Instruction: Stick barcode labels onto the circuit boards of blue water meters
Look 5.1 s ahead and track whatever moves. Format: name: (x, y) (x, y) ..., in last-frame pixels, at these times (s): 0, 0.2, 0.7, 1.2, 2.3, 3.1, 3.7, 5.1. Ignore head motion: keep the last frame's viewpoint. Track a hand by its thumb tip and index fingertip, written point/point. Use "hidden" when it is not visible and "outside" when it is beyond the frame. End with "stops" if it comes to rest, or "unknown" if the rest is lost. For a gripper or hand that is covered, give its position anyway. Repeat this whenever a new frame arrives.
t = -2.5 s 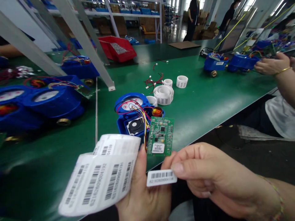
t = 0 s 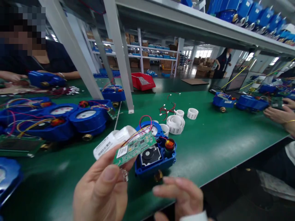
blue water meter: (153, 152) (153, 152) (153, 152) (153, 152) (153, 152) (153, 152) (160, 149) (153, 140)
green circuit board: (135, 147) (135, 147) (143, 146) (145, 146) (143, 134) (143, 136) (149, 141) (157, 151)
curled strip of barcode labels: (113, 142) (111, 143) (111, 144) (109, 147) (117, 151) (117, 149) (126, 144) (114, 173)
small barcode label: (216, 167) (224, 163) (202, 122) (233, 162) (160, 171) (160, 168) hidden hidden
left hand: (117, 157)/(122, 140) (116, 158)/(121, 143) (123, 161)/(124, 144) (125, 163)/(124, 145) (132, 158)/(132, 141) (134, 157)/(130, 142) (143, 158)/(137, 140) (167, 164)/(148, 158)

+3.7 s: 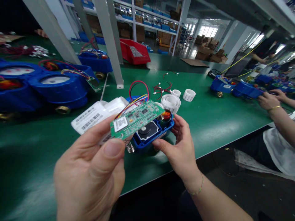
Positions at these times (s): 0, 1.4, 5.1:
blue water meter: (150, 128) (141, 118) (199, 80)
green circuit board: (137, 120) (146, 131) (205, 88)
curled strip of barcode labels: (99, 115) (85, 152) hidden
blue water meter: (65, 87) (65, 87) (60, 97)
left hand: (124, 134)/(118, 113) (157, 143)/(134, 137) unknown
right hand: (154, 141)/(174, 116) (170, 121)/(163, 119) (56, 89)/(69, 90)

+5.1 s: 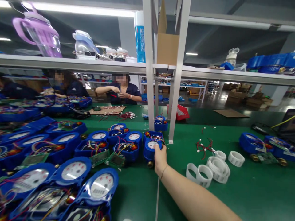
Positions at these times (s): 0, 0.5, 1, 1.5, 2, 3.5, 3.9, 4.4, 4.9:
curled strip of barcode labels: hidden hidden hidden (141, 168) (149, 166) (151, 171) stops
blue water meter: (154, 147) (170, 166) (175, 164) (179, 165) (184, 166) (212, 193) (212, 193) (212, 193) (213, 190)
green circuit board: hidden hidden hidden hidden hidden (188, 191) (200, 205) (199, 199) outside
right hand: (155, 144)/(157, 142) (170, 150)/(168, 153) (167, 146)/(165, 148) (191, 177)/(193, 161) (195, 183)/(194, 160) outside/(248, 195) (244, 218)/(248, 192) (234, 217)/(239, 188) (233, 214)/(240, 186)

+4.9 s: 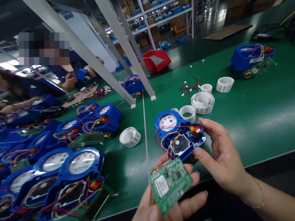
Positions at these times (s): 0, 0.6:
left hand: (154, 212)/(167, 160) (167, 212)/(168, 152)

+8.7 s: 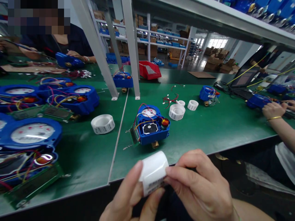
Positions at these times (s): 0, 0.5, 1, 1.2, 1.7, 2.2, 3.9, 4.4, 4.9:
green circuit board: (135, 134) (135, 134) (135, 134) (135, 134) (135, 134) (133, 147) (164, 112) (168, 116) (169, 116)
curled strip of barcode labels: (154, 173) (151, 172) (114, 158) (102, 154) (102, 152) (101, 149) stops
small barcode label: (156, 183) (151, 177) (152, 171) (156, 151) (164, 153) (126, 194) (189, 101) (171, 133) (171, 132)
right hand: (172, 173)/(165, 173) (169, 175)/(161, 175) (161, 181)/(159, 179) (156, 174)/(160, 161) (154, 165)/(161, 167) (136, 194)/(128, 163) (188, 117)/(195, 108) (172, 128)/(185, 129) (172, 128)/(186, 129)

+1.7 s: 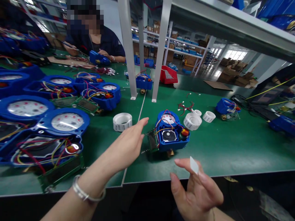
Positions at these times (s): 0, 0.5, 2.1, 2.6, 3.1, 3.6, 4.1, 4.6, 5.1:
green circuit board: (153, 141) (155, 150) (188, 120) (192, 124) (191, 124) (191, 124) (184, 107) (188, 106) (188, 107)
small barcode label: (194, 165) (159, 204) (221, 113) (199, 143) (198, 143) (197, 143) (181, 152) (178, 145) (179, 148)
left hand: (143, 134)/(148, 120) (151, 135)/(151, 125) (184, 111)/(179, 112) (190, 113)/(186, 114) (191, 111)/(185, 113) (189, 111)/(185, 113) (177, 108)/(174, 107) stops
right hand: (178, 175)/(199, 182) (168, 206)/(160, 168) (220, 131)/(227, 122) (201, 139)/(214, 142) (201, 139)/(216, 142) (199, 138)/(213, 142) (187, 152)/(187, 154) (185, 146)/(184, 149) (186, 147)/(186, 150)

